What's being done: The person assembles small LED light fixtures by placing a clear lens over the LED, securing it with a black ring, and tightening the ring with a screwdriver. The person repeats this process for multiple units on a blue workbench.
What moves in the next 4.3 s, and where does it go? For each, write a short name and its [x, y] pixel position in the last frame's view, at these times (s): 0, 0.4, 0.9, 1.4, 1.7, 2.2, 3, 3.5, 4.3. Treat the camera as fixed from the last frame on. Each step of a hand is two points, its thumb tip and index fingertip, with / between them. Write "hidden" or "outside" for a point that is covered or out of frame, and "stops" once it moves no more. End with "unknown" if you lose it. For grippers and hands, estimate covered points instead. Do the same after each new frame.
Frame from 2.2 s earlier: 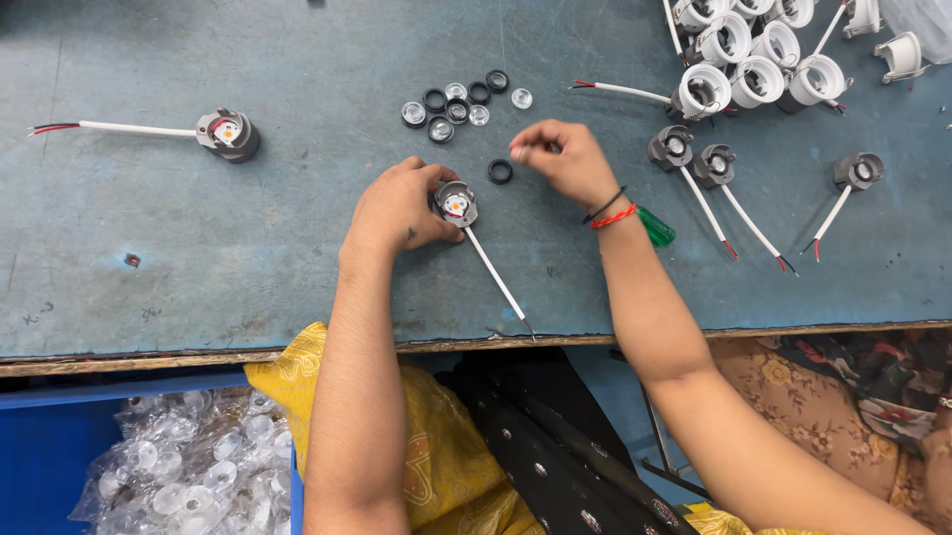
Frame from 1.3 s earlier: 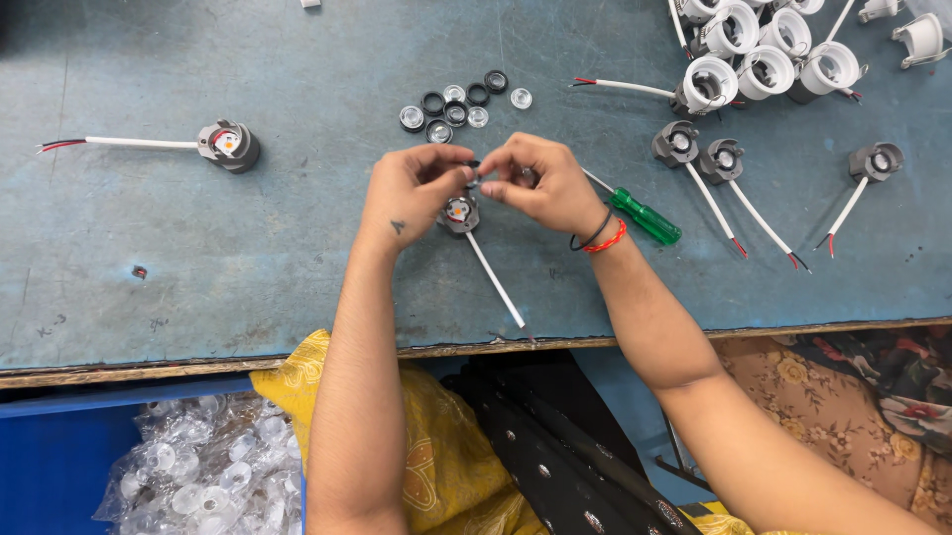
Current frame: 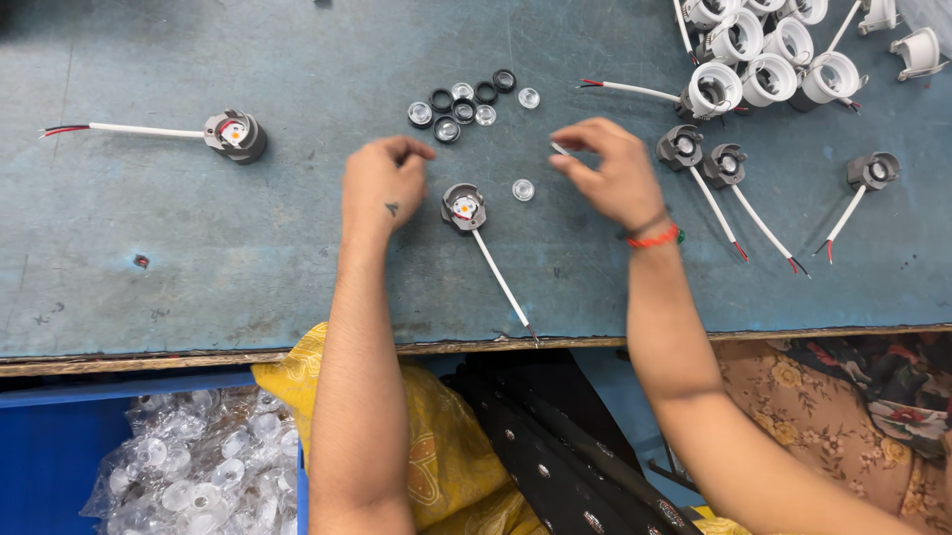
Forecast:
grey LED housing with white cable: [464, 207] [493, 227] [512, 227] stops
green-handled screwdriver: [628, 202] [628, 208] [657, 149] [576, 175] [567, 168] [558, 168] [548, 163] [534, 153] [541, 154]
left hand: [415, 159]/[429, 155] [488, 258]/[503, 204] [502, 264]/[518, 210] [505, 269]/[517, 213] stops
right hand: [557, 162]/[559, 139] [653, 248]/[667, 220] [641, 155]/[700, 110] [593, 178]/[664, 113] [596, 163]/[666, 91] [588, 161]/[652, 84] [584, 154]/[639, 73] [562, 150]/[598, 71] [569, 155]/[612, 70]

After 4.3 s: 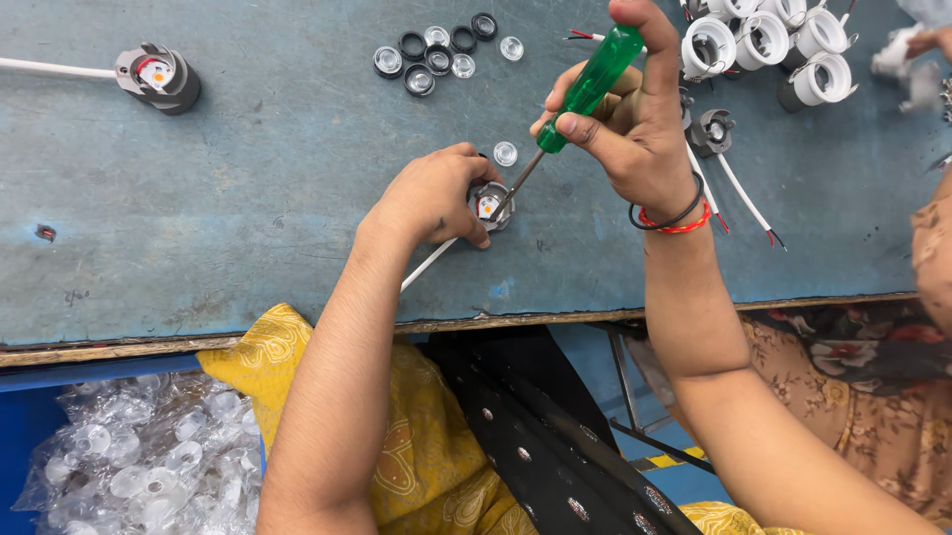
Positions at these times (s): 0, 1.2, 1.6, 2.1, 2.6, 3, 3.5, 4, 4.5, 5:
grey LED housing with white cable: [491, 205] [491, 206] [491, 207] [490, 206] [490, 208] [490, 209] [489, 209] [489, 209] [500, 170] [479, 153]
green-handled screwdriver: [556, 129] [554, 128] [553, 128] [553, 129] [551, 130] [549, 131] [550, 128] [608, 97] [580, 157] [575, 160]
left hand: [478, 251]/[494, 186] [478, 254]/[494, 186] [478, 254]/[494, 187] [478, 254]/[493, 187] [479, 254]/[491, 189] [477, 252]/[492, 193] [478, 254]/[491, 191] [478, 251]/[491, 191] [506, 202]/[503, 137] [490, 181]/[481, 116]
right hand: [559, 123]/[619, 21] [555, 120]/[610, 18] [556, 119]/[609, 20] [553, 121]/[608, 17] [552, 120]/[607, 24] [550, 122]/[601, 19] [551, 119]/[604, 22] [625, 89]/[712, 21] [598, 152]/[623, 138] [486, 162]/[472, 125]

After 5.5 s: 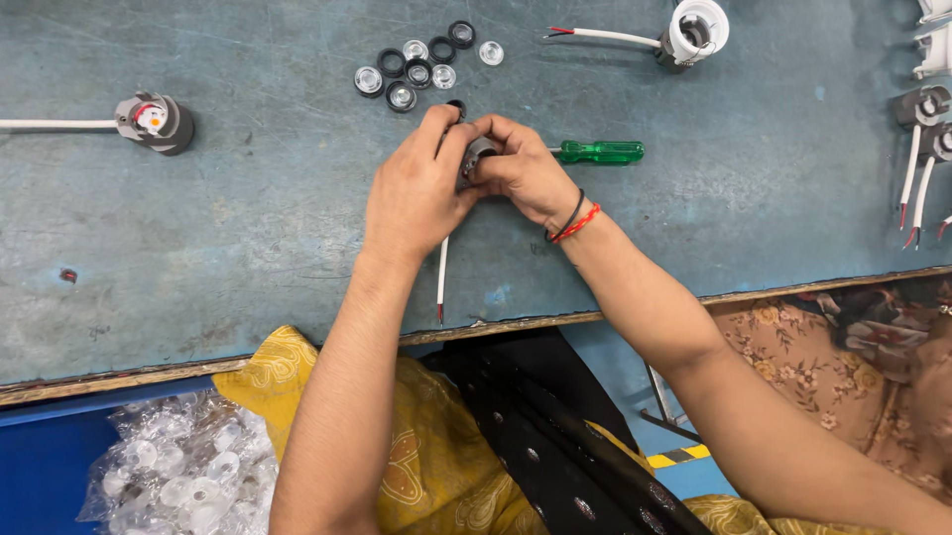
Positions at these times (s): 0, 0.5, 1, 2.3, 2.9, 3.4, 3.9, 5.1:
grey LED housing with white cable: [476, 160] [465, 153] [451, 161] [443, 220] stops
black plastic ring: [454, 110] [454, 110] [454, 110] [426, 135] [374, 119] stops
clear round lens: [471, 163] [471, 163] [471, 163] [471, 163] [451, 166] [428, 185] [403, 228] [394, 248]
left hand: [480, 189]/[473, 129] [463, 175]/[466, 125] [446, 165]/[438, 127] [413, 133]/[421, 115] [374, 120]/[369, 97] stops
right hand: [476, 171]/[460, 138] [471, 168]/[461, 140] [463, 173]/[447, 144] [489, 153]/[474, 131] [465, 170]/[459, 146] [466, 184]/[460, 155] [461, 213]/[459, 194] [465, 221]/[440, 217]

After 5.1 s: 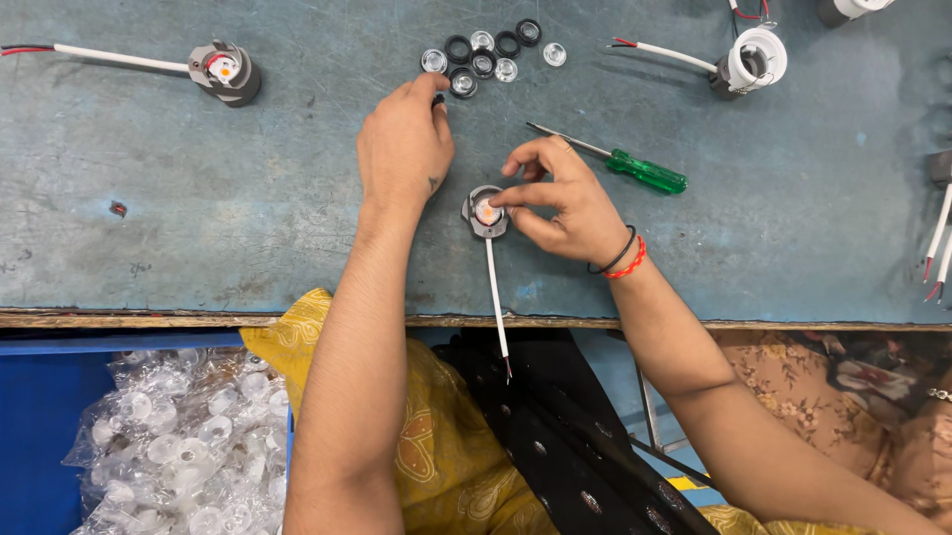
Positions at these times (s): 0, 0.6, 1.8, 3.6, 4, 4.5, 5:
black plastic ring: [437, 100] [439, 99] [440, 99] [440, 97] [441, 97] [442, 95] [521, 157]
left hand: [438, 108]/[441, 84] [440, 106]/[443, 86] [442, 107]/[445, 87] [443, 105]/[444, 85] [442, 105]/[445, 85] [448, 99]/[449, 80] [520, 152]/[519, 143]
right hand: [515, 213]/[494, 204] [501, 220]/[488, 205] [495, 218]/[488, 201] [514, 212]/[489, 201] [497, 220]/[490, 202] [514, 193]/[511, 170] [521, 180]/[531, 134]

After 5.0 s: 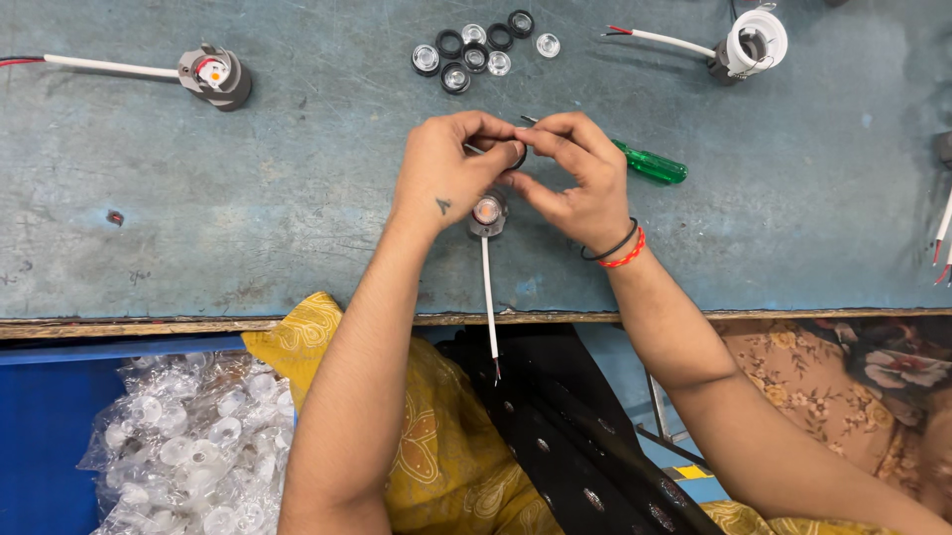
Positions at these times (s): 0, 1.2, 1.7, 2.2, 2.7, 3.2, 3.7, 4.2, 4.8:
black plastic ring: [513, 153] [540, 138] [493, 196] [487, 193] [486, 192] [491, 190] stops
left hand: [512, 147]/[511, 139] [483, 120]/[479, 105] [469, 235]/[490, 166] [476, 236]/[490, 162] stops
right hand: [514, 177]/[522, 129] [535, 159]/[548, 120] [504, 214]/[493, 182] [498, 212]/[484, 188] [507, 205]/[487, 187] [500, 207]/[495, 178] [508, 206]/[493, 185] [506, 206]/[507, 177] [508, 205]/[509, 177]

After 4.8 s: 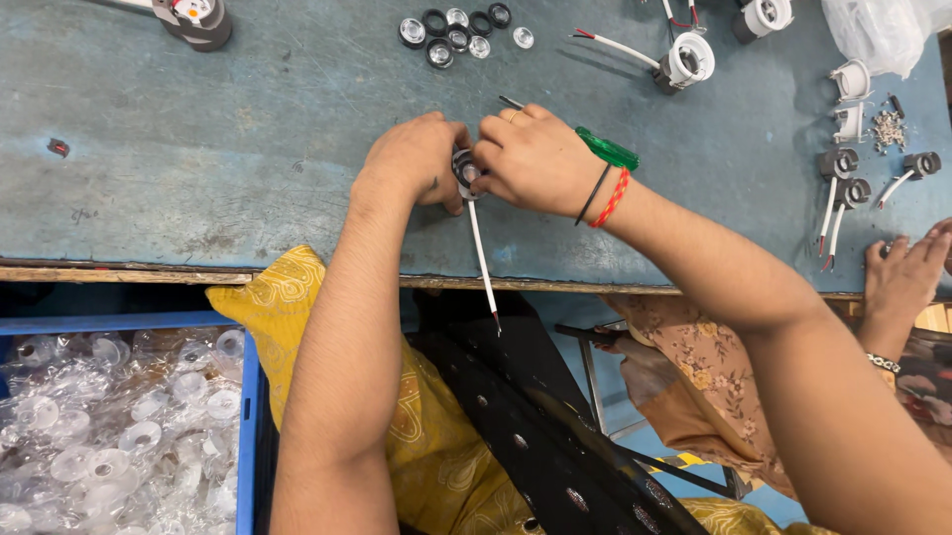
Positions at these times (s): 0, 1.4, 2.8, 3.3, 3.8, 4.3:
grey LED housing with white cable: [467, 174] [473, 175] [474, 177] [477, 178] [479, 178] [486, 177]
clear round lens: [469, 172] [475, 174] hidden [479, 176] [482, 176] [491, 175]
left hand: [451, 217]/[461, 151] [458, 219]/[460, 156] [459, 221]/[458, 154] [466, 222]/[464, 154] stops

